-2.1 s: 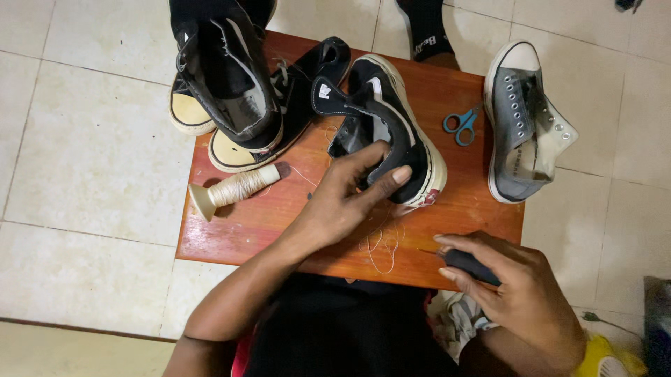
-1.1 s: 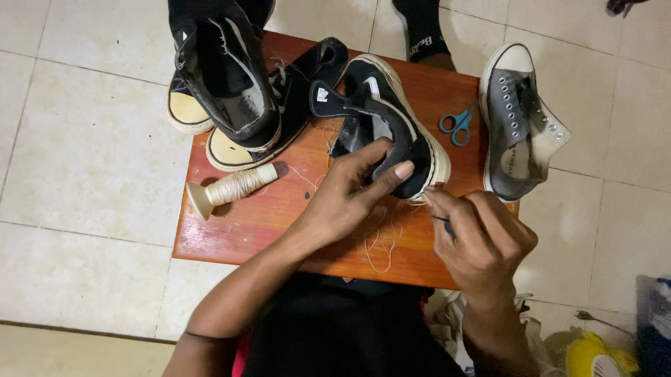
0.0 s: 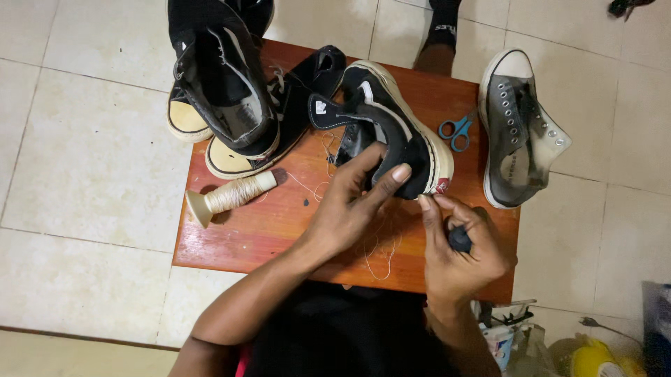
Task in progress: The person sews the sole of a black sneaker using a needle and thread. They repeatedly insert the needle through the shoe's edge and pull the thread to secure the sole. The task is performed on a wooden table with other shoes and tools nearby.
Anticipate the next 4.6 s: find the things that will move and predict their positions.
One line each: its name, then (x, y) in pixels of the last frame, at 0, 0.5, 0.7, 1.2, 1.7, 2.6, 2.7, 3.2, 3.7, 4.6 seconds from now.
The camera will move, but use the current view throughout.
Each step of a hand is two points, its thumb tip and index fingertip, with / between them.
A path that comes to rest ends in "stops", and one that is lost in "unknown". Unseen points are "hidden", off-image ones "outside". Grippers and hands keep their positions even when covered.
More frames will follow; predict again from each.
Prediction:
black sneaker with white stripe and red heel tag: (392, 128) (395, 129) (399, 127) (396, 126) (397, 125) (405, 120) (402, 124) stops
dark-handled sewing awl: (459, 239) (449, 241) (447, 233) (441, 251) (468, 252) (451, 220) (449, 231) (445, 244) (459, 232) (424, 239)
white sewing thread: (398, 224) (400, 223) (403, 223) (422, 216) (409, 216) (411, 219) (411, 212) (402, 217) (404, 216) (397, 212)
left hand: (405, 169)/(405, 177) (403, 170)/(405, 175) (409, 174)/(395, 188) (403, 167)/(395, 180) (405, 167)/(395, 179) (415, 170)/(406, 183) (411, 164)/(403, 178) (406, 167)/(400, 175) (406, 168)/(408, 172) (401, 163)/(397, 173)
right hand: (420, 196)/(438, 197) (426, 193)/(437, 195) (437, 196)/(439, 199) (427, 225)/(434, 229) (435, 215)/(445, 218) (450, 196)/(452, 200) (444, 198)/(447, 207) (410, 221)/(425, 213) (435, 186)/(445, 189) (404, 222)/(411, 220)

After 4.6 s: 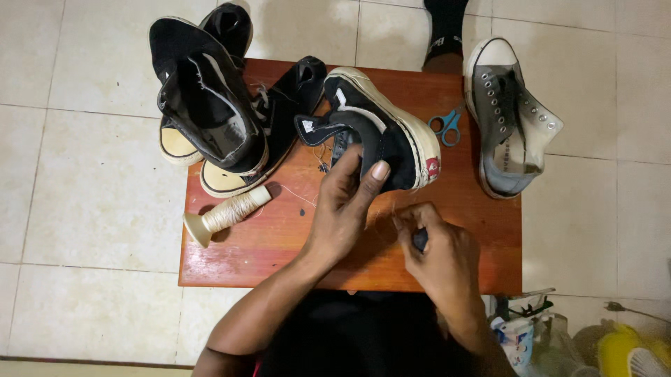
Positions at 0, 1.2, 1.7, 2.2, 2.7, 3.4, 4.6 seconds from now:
dark-handled sewing awl: (420, 239) (432, 236) (440, 228) (429, 219) (450, 235) (449, 218) (452, 225)
left hand: (381, 166)/(380, 177) (370, 166)/(381, 167) (374, 169)/(383, 169) (381, 172)/(387, 168) (378, 170)/(386, 167) (392, 175)/(394, 180) (386, 172)/(386, 178)
right hand: (399, 224)/(406, 220) (419, 201)/(421, 211) (420, 185)/(427, 183) (429, 183)/(429, 181) (436, 190)/(437, 184) (440, 182)/(440, 186) (423, 185)/(433, 183)

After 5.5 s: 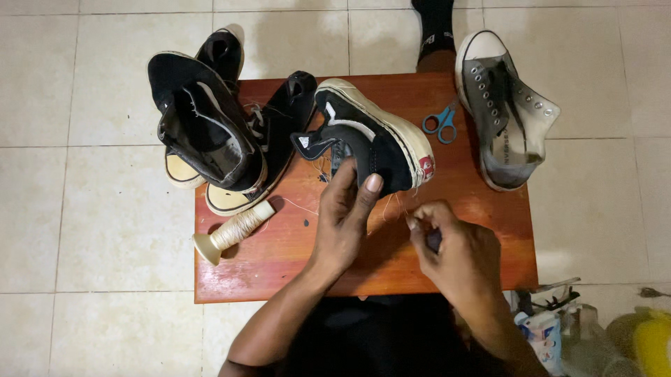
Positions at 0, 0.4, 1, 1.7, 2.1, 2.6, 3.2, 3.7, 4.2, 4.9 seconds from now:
black sneaker with white stripe and red heel tag: (369, 134) (370, 134) (371, 134) (366, 134) (367, 134) (372, 133) (367, 131) (363, 139) (358, 146) (370, 142)
dark-handled sewing awl: (433, 240) (451, 229) (434, 219) (462, 241) (446, 225) (432, 219) (428, 235) (442, 204) (435, 216) (450, 212)
white sewing thread: (396, 206) (395, 205) (392, 207) (393, 207) (394, 206) (395, 207) (394, 208) (384, 221) (375, 225) (368, 223)
left hand: (375, 176)/(378, 181) (377, 178)/(379, 184) (376, 179)/(386, 176) (384, 180)/(384, 176) (384, 182)/(384, 179) (388, 182)/(391, 173) (377, 182)/(382, 169) (335, 194)/(367, 160) (368, 200)/(371, 213) (365, 176)/(314, 194)
right hand: (418, 228)/(421, 220) (416, 192)/(427, 192) (426, 179)/(425, 179) (422, 208)/(435, 210) (417, 184)/(425, 181) (429, 180)/(427, 183) (401, 236)/(428, 243) (392, 194)/(424, 145) (391, 207)/(411, 163) (409, 202)/(437, 158)

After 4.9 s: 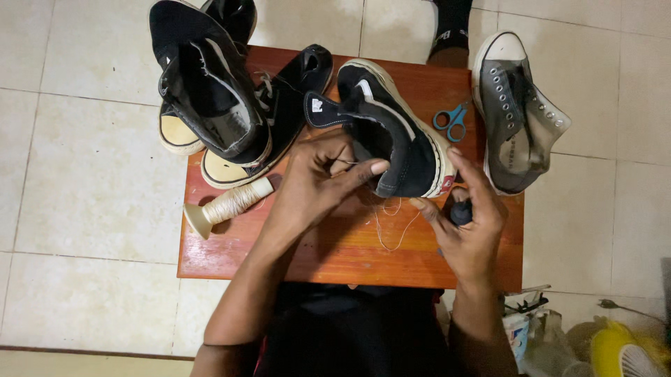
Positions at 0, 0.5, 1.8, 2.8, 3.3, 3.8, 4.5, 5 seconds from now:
black sneaker with white stripe and red heel tag: (391, 130) (392, 128) (383, 125) (389, 125) (383, 128) (360, 101) (374, 116) (374, 118)
dark-handled sewing awl: (460, 212) (459, 210) (466, 223) (472, 221) (479, 254) (501, 294) (454, 212) (488, 238)
white sewing thread: (388, 214) (386, 215) (407, 215) (418, 209) (438, 220) (404, 207) (415, 208) (433, 203)
left hand: (385, 165)/(330, 177) (369, 150)/(340, 172) (410, 189)/(401, 176) (419, 192)/(410, 177) (416, 191)/(398, 188) (373, 134)/(372, 129) (395, 160)/(377, 170) (398, 163)/(373, 178)
right hand: (419, 197)/(454, 156) (413, 194)/(448, 154) (440, 179)/(449, 178) (462, 189)/(461, 198) (485, 231)/(473, 226) (469, 273)/(455, 266) (412, 192)/(415, 193) (523, 204)/(486, 198)

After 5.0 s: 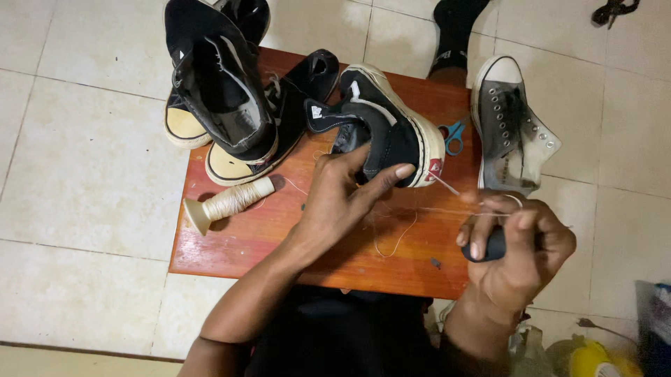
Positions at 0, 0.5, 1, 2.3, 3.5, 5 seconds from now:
dark-handled sewing awl: (489, 246) (471, 243) (471, 262) (459, 238) (468, 233) (457, 231)
white sewing thread: (438, 209) (432, 211) (429, 221) (422, 208) (410, 220) (413, 217)
left hand: (406, 170)/(380, 183) (413, 176)/(386, 190) (409, 175)/(385, 196) (409, 178)/(396, 186) (409, 180)/(388, 194) (411, 181)/(389, 194)
right hand: (524, 215)/(488, 209) (443, 207)/(449, 230) (431, 235)/(466, 267) (431, 230)/(444, 197) (449, 222)/(458, 209) (435, 218)/(440, 210)

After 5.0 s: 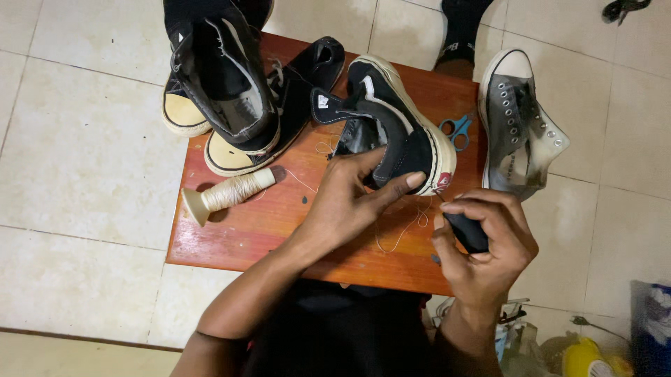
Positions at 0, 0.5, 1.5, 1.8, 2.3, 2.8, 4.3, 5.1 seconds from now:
dark-handled sewing awl: (465, 229) (453, 250) (482, 220) (473, 231) (475, 224) (468, 231) (487, 242) (486, 217)
white sewing thread: (421, 214) (415, 211) (413, 213) (417, 210) (414, 211) (418, 213) (437, 206) (417, 213)
left hand: (420, 177)/(397, 190) (417, 176)/(393, 189) (418, 181)/(412, 181) (421, 181)/(416, 178) (419, 180)/(416, 175) (424, 177)/(421, 172) (437, 163)/(413, 176) (440, 166)/(417, 177)
right hand: (443, 215)/(448, 207) (444, 241)/(449, 228) (435, 186)/(466, 192) (432, 193)/(448, 199) (434, 184)/(452, 193) (448, 184)/(457, 191) (453, 207)/(465, 203) (459, 178)/(475, 176)

